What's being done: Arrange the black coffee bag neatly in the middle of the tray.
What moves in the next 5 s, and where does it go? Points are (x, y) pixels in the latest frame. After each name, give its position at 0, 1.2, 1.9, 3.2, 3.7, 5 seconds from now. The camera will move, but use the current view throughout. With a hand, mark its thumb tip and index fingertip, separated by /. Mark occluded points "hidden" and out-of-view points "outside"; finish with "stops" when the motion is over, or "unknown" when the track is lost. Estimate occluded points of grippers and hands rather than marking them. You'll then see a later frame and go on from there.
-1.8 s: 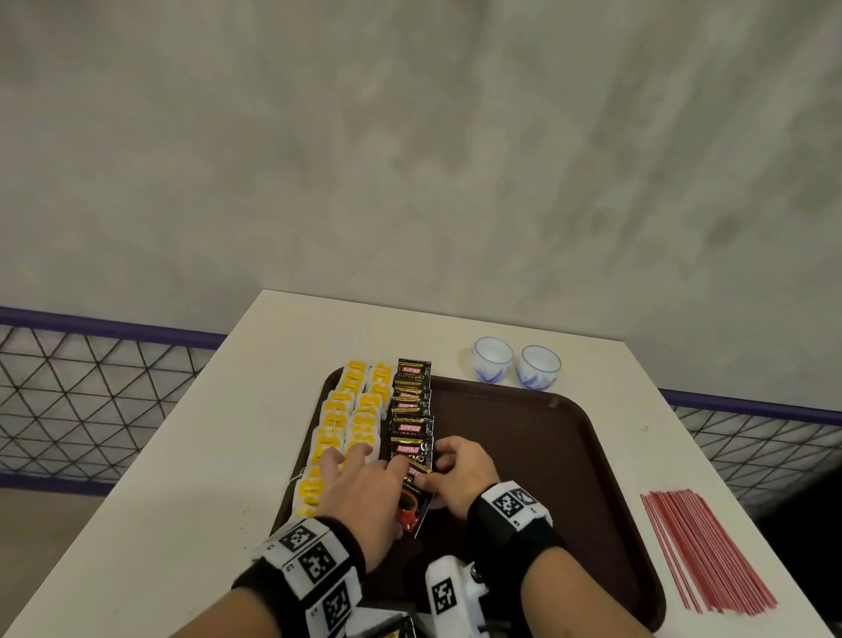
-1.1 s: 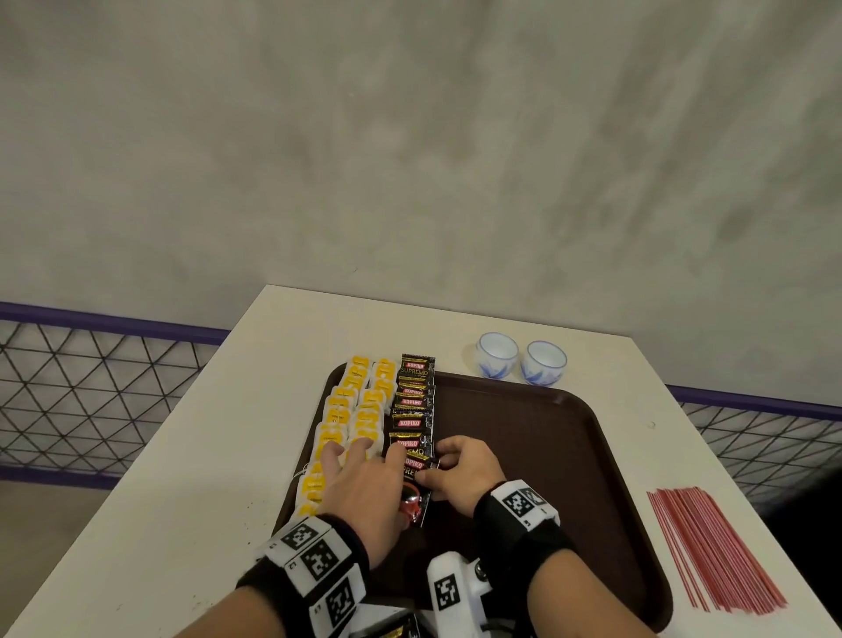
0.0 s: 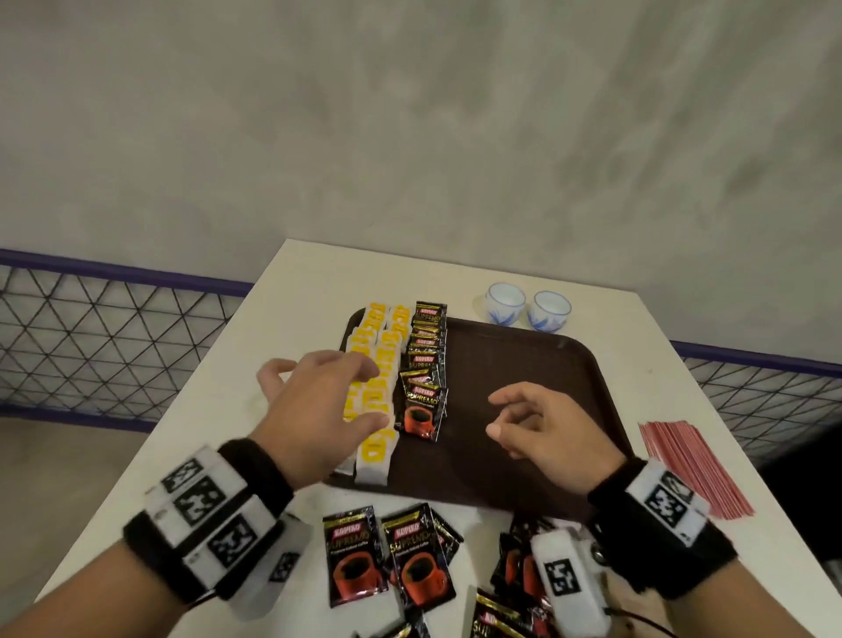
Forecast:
black coffee sachet: (417, 555) (444, 424) (424, 397) stops
black coffee sachet: (353, 555) (387, 463) (427, 444) (431, 448) (433, 450) (415, 446)
left hand: (394, 406)/(384, 368) (379, 447)/(395, 436) (426, 425)/(406, 376) (433, 428)/(416, 359) (431, 435)/(415, 367) outside/(394, 579)
right hand: (485, 427)/(487, 404) (452, 442)/(466, 433) (445, 433)/(446, 421) (437, 413)/(427, 395) (433, 422)/(448, 391) (428, 546)/(481, 544)

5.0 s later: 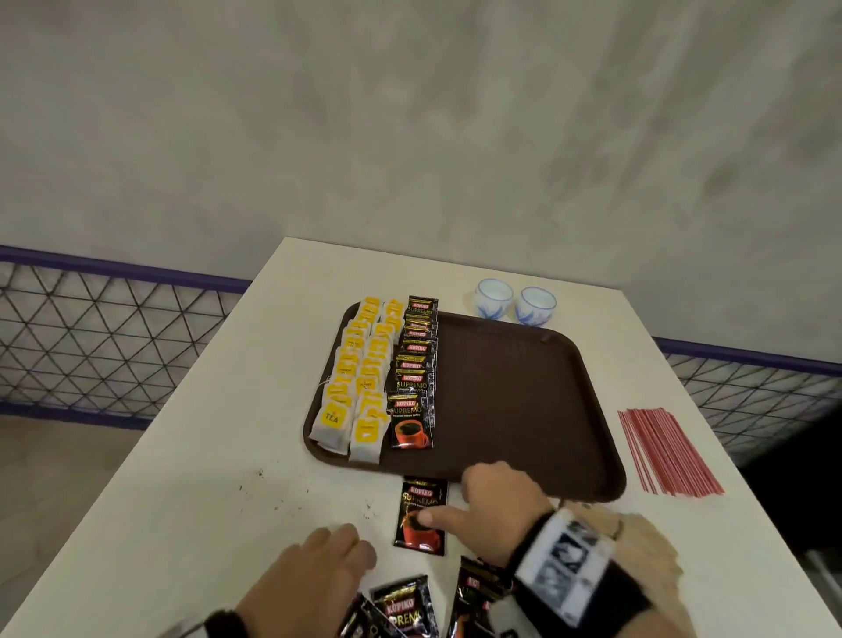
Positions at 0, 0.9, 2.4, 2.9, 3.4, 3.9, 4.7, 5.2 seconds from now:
black coffee sachet: (421, 514) (436, 435) hidden hidden hidden hidden hidden hidden
black coffee sachet: hidden (345, 522) (409, 436) stops
black coffee sachet: (405, 609) (405, 609) (405, 609) (405, 609) (405, 609) (404, 623) (487, 559) hidden
left hand: (382, 603)/(386, 545) (330, 507)/(363, 490) (402, 393)/(403, 362) (410, 431)/(401, 382) (399, 426)/(375, 369) outside/(438, 572) (537, 630)/(538, 572) unknown
right hand: (416, 510)/(465, 510) (462, 443)/(464, 440) (437, 429)/(441, 413) (444, 442)/(436, 432) (516, 457)/(513, 441) outside/(504, 577) outside/(571, 588) unknown

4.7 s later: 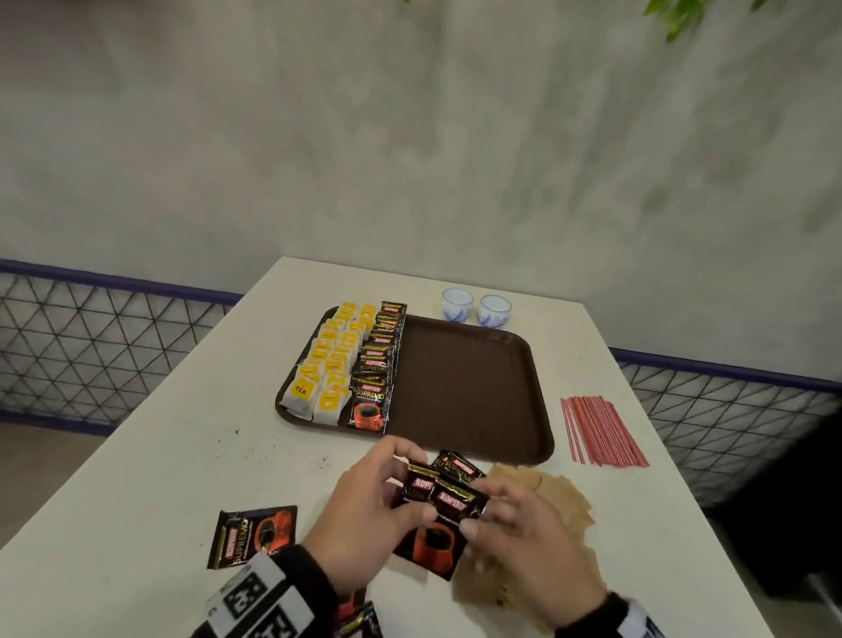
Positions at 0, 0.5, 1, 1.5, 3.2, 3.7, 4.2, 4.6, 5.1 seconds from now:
black coffee sachet: (418, 497) hidden hidden hidden (417, 310) stops
black coffee sachet: (441, 526) hidden hidden hidden (416, 331) stops
black coffee sachet: (458, 467) (458, 467) (458, 467) (458, 467) (458, 467) (450, 480) (430, 472) (478, 436) (438, 460)
black coffee sachet: hidden hidden hidden hidden (430, 489) (430, 489) (408, 473) (427, 472) (419, 486)
black coffee sachet: (253, 535) hidden hidden hidden hidden (299, 533) (260, 480) stops

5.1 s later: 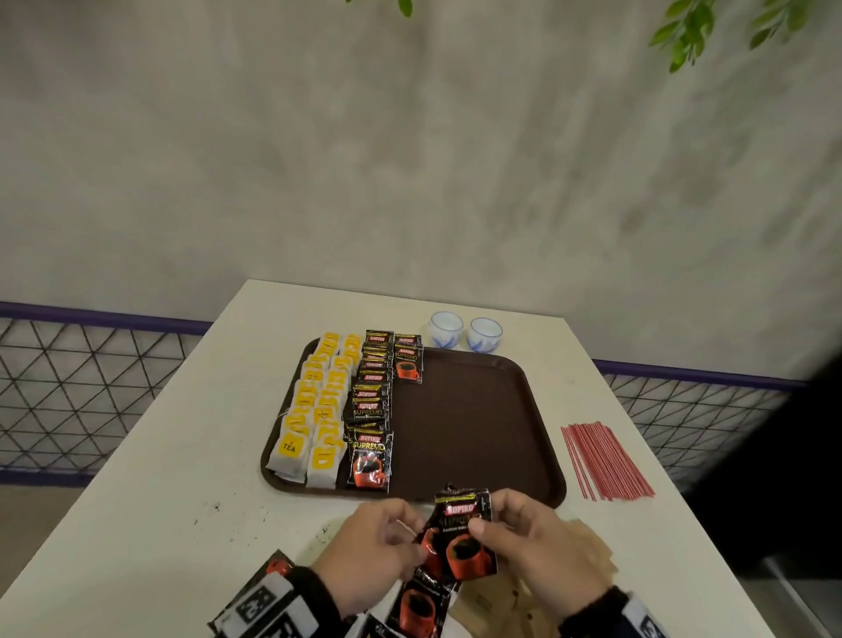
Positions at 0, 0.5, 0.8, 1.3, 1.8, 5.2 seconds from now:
black coffee sachet: (464, 534) (466, 533) (474, 506) (454, 469) (443, 486) hidden
black coffee sachet: (433, 550) (444, 578) (456, 563) (447, 524) (435, 524) hidden
left hand: (424, 554)/(421, 541) (438, 566)/(450, 501) (433, 535)/(445, 543) (420, 514)/(438, 524) (431, 522)/(438, 501) unknown
right hand: (470, 526)/(479, 528) (462, 526)/(474, 523) (480, 517)/(475, 495) (457, 524)/(458, 524) (438, 522)/(445, 526) unknown

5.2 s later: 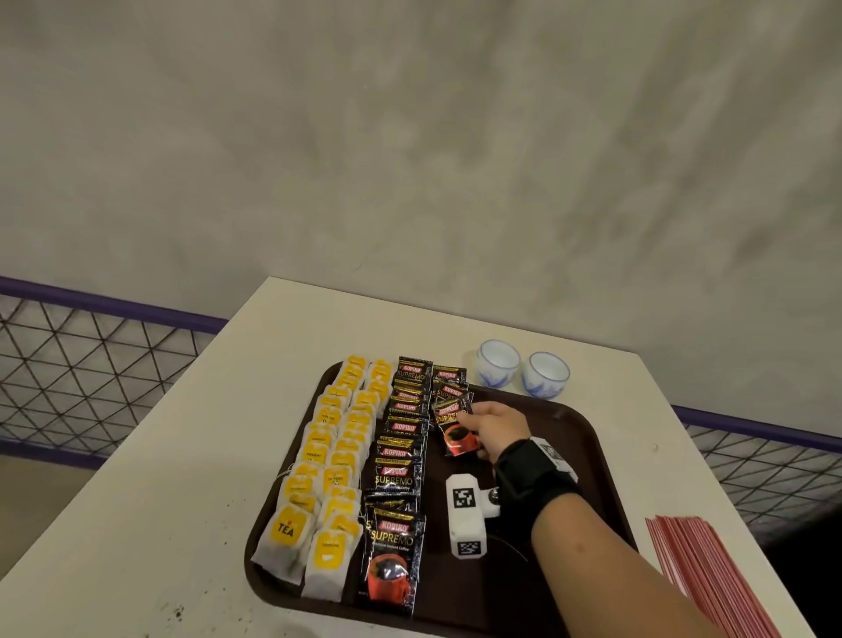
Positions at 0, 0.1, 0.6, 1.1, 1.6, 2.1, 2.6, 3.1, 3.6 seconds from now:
black coffee sachet: outside outside outside outside outside outside outside outside (502, 538)

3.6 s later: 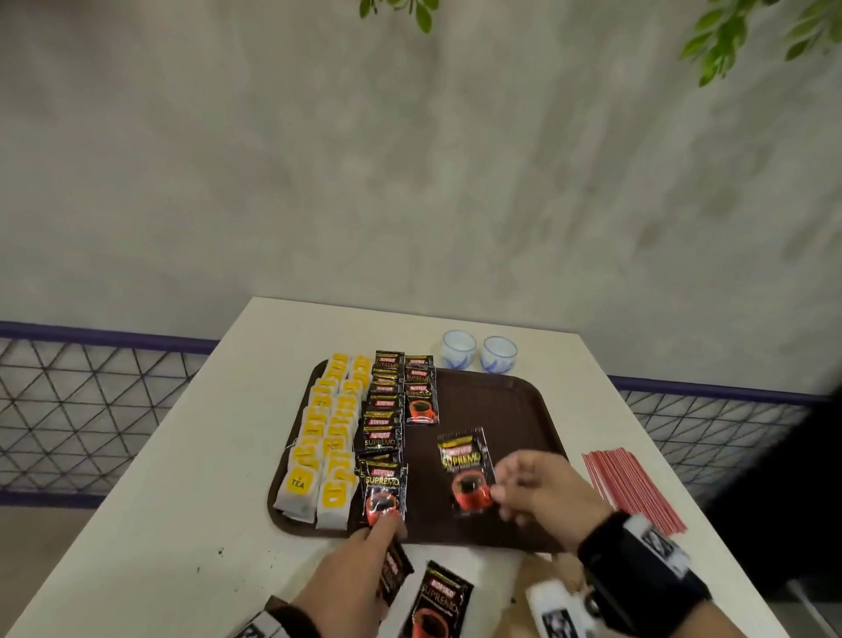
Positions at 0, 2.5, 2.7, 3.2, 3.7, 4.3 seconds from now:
black coffee sachet: (467, 471) (421, 389) (421, 389) hidden hidden hidden
black coffee sachet: (393, 567) (424, 421) stops
black coffee sachet: hidden (350, 632) outside (444, 550) (431, 587) (445, 483)
left hand: (392, 587)/(418, 527) (355, 622)/(345, 637) outside/(350, 614) (444, 530)/(413, 482) (404, 523)/(433, 541) (431, 479)/(431, 443)
right hand: (497, 500)/(498, 491) (447, 432)/(448, 424) (447, 437)/(448, 427) (451, 556)/(446, 545) (455, 554)/(458, 484) (451, 472)/(450, 470)

